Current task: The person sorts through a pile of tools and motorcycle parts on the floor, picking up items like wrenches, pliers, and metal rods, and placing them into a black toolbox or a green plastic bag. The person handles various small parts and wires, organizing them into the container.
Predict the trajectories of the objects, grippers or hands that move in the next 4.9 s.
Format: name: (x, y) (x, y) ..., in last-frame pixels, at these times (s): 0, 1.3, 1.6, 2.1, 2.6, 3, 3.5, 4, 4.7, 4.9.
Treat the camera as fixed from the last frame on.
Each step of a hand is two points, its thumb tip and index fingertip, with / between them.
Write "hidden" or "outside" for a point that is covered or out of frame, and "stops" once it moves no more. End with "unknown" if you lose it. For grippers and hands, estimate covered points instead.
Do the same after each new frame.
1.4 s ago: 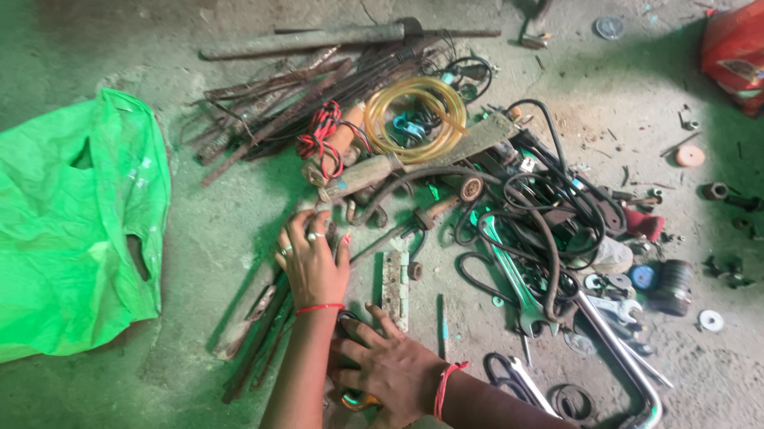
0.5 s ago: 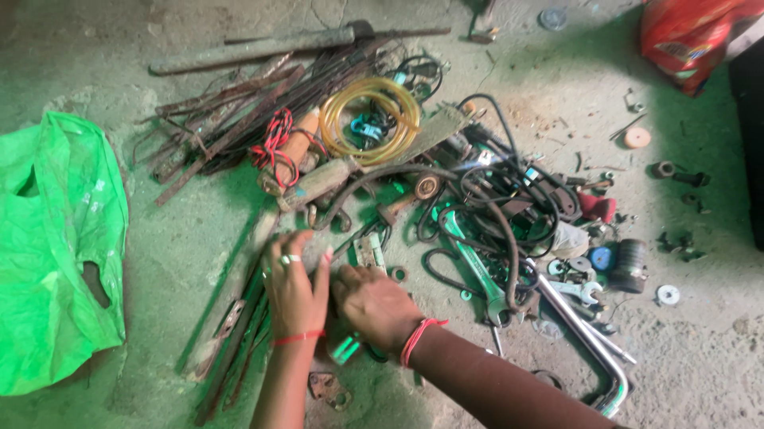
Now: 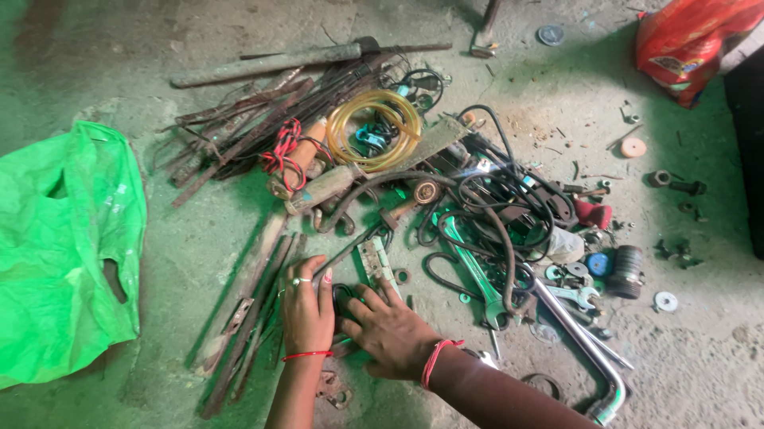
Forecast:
large open-end wrench: (473, 269) (473, 269) (473, 269) (473, 269) (473, 269) (473, 269) (473, 269) (477, 252) (579, 144) (595, 128)
worn metal hinge: (378, 267) (422, 276) (422, 276) (422, 276) hidden hidden hidden hidden hidden hidden
tangled black cable: (505, 200) (505, 200) (517, 188) (532, 168) (547, 199) stops
left hand: (327, 274)/(319, 258) (542, 271)/(520, 210) (538, 228)/(509, 182) (500, 189)/(491, 175) (440, 214)/(445, 186) (446, 197)/(420, 171) (427, 192)/(408, 173) (443, 223)/(429, 205) (577, 159)/(533, 140) (565, 145)/(520, 120)
right hand: (370, 364)/(344, 319) (555, 277)/(567, 208) (558, 233)/(568, 198) (608, 189)/(595, 149) (482, 279)/(489, 258) (526, 263)/(504, 228) (504, 256)/(506, 233) (491, 273)/(495, 262) (615, 156)/(622, 149) (652, 154)/(645, 143)

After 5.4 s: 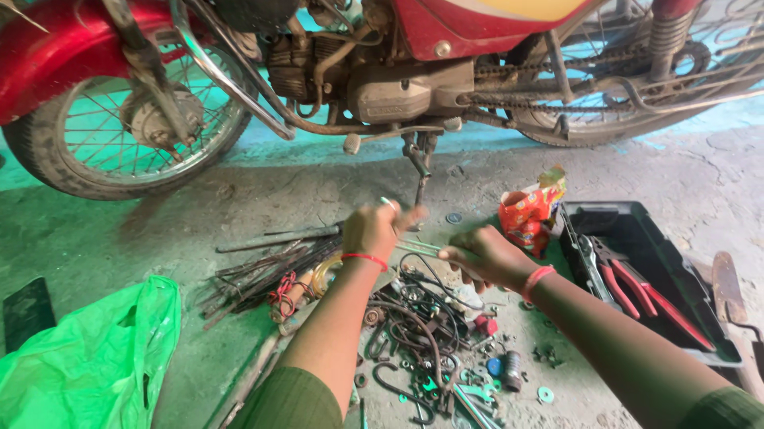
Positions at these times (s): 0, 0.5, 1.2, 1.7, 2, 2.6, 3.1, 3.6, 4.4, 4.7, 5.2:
large open-end wrench: (418, 247) (426, 244) (431, 233) (418, 227) (470, 237) (511, 231) (486, 210) (627, 239) (602, 297) (597, 296) (609, 294)
left hand: (422, 209)/(393, 221) (377, 209)/(395, 221) (414, 209)/(424, 214) (423, 233)/(426, 229) (463, 253)/(469, 265) (479, 254)/(472, 268) (466, 222)/(476, 254) (583, 290)/(571, 282) (604, 332)/(599, 307) (602, 333)/(597, 301) (505, 316)/(503, 295)
right hand: (442, 253)/(458, 269) (444, 252)/(452, 273) (442, 274)/(441, 278) (448, 271)/(455, 274) (487, 215)/(476, 212) (536, 204)/(529, 206) (476, 232)/(473, 241) (621, 263)/(618, 264) (611, 307)/(602, 298) (613, 324)/(603, 309) (560, 281)/(550, 268)

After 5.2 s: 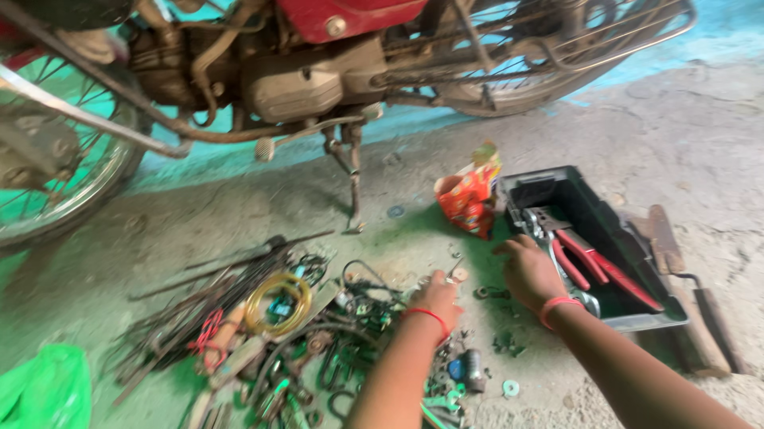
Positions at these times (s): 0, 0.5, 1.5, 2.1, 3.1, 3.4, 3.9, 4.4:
curved dark rubber hose: (334, 327) (334, 327) (332, 294) (334, 256) (380, 232) (391, 261) (432, 198) (584, 175)
left hand: (459, 311)/(454, 288) (359, 335)/(366, 316) (315, 292)/(300, 286) (325, 264)/(307, 268) (330, 266)/(312, 287) (341, 271)/(319, 281) (374, 248)/(362, 250) (507, 219)/(485, 204)
right hand: (509, 264)/(498, 252) (413, 308)/(405, 309) (370, 303)/(375, 306) (385, 264)/(382, 261) (450, 255)/(458, 254) (461, 273)/(463, 273) (505, 224)/(500, 228) (659, 235)/(659, 234)

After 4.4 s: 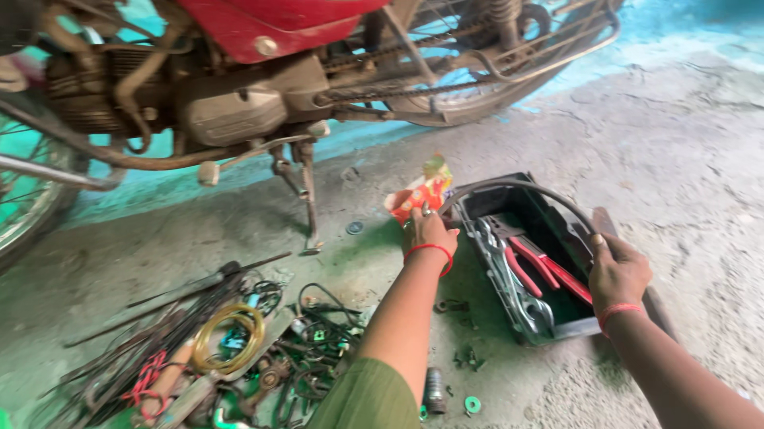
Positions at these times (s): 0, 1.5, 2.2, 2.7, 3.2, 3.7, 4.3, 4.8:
curved dark rubber hose: (525, 184) (546, 208) (550, 212) (552, 218) stops
tangled black cable: (328, 336) (328, 336) (328, 336) (328, 336) (333, 333) (328, 331) (290, 346) (239, 347)
left hand: (457, 231)/(435, 217) (576, 317)/(557, 295) (527, 303)/(509, 285) (376, 333)/(369, 311) (347, 354)/(345, 336) (346, 369)/(338, 342) (323, 334)/(315, 321) (323, 344)/(322, 327)
right hand: (598, 237)/(600, 236) (572, 272)/(579, 262) (529, 248)/(531, 232) (411, 282)/(405, 274) (362, 345)/(374, 333) (370, 302)/(373, 302) (372, 306)/(377, 323) outside/(384, 397)

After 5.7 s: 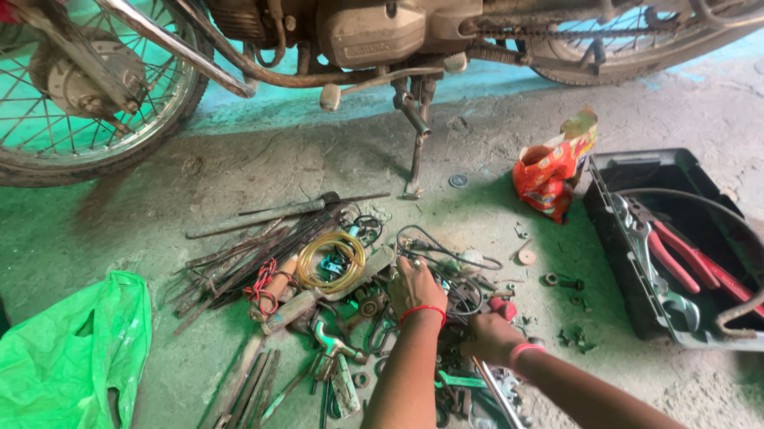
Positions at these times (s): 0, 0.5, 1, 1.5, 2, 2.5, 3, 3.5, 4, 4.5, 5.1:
chrome L-shaped socket wrench: (495, 391) (511, 282) (499, 270) (491, 240) (510, 229) (504, 219) (503, 216) (504, 241) (503, 235) (495, 228) (542, 210)
left hand: (434, 281)/(420, 263) (510, 292)/(491, 303) (498, 291)/(481, 281) (474, 234)/(467, 231) (492, 200)/(472, 242) (479, 195)/(475, 238) (457, 172)/(448, 216) (502, 240)/(497, 233) (478, 228)/(461, 241) (451, 201)/(453, 238) (471, 177)/(476, 187)
right hand: (465, 348)/(476, 338) (520, 224)/(525, 242) (490, 260)/(506, 262) (510, 231)/(520, 269) (517, 219)/(517, 254) (493, 231)/(498, 223) (525, 241)/(549, 243) (513, 254)/(539, 250) (523, 244)/(553, 237) (528, 248)/(554, 249) (557, 240)/(580, 263)

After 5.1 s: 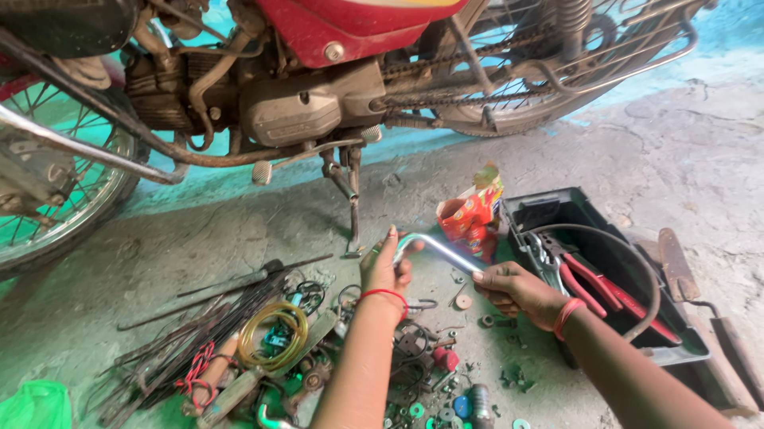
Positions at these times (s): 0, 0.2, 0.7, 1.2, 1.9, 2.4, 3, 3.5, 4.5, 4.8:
chrome L-shaped socket wrench: (446, 253) (474, 246) (560, 240) (578, 268) (575, 259) (573, 265) stops
small steel spanner: outside outside outside outside outside outside outside (423, 424) (418, 419) (421, 414)
left hand: (392, 226)/(400, 235) (406, 224)/(415, 226) (557, 230)/(553, 230) (583, 242)/(572, 259) (581, 266)/(579, 276) (446, 317)/(438, 312) (398, 393)/(401, 379) (405, 403)/(406, 391) (414, 391)/(413, 388) (417, 390)/(413, 389)
right hand: (474, 274)/(496, 293) (506, 259)/(509, 290) (575, 269)/(584, 259) (588, 297)/(595, 280) (590, 290)/(576, 274) (479, 305)/(464, 302) (431, 368)/(421, 362) outside/(441, 410) (436, 402)/(441, 395) (442, 402)/(439, 395)

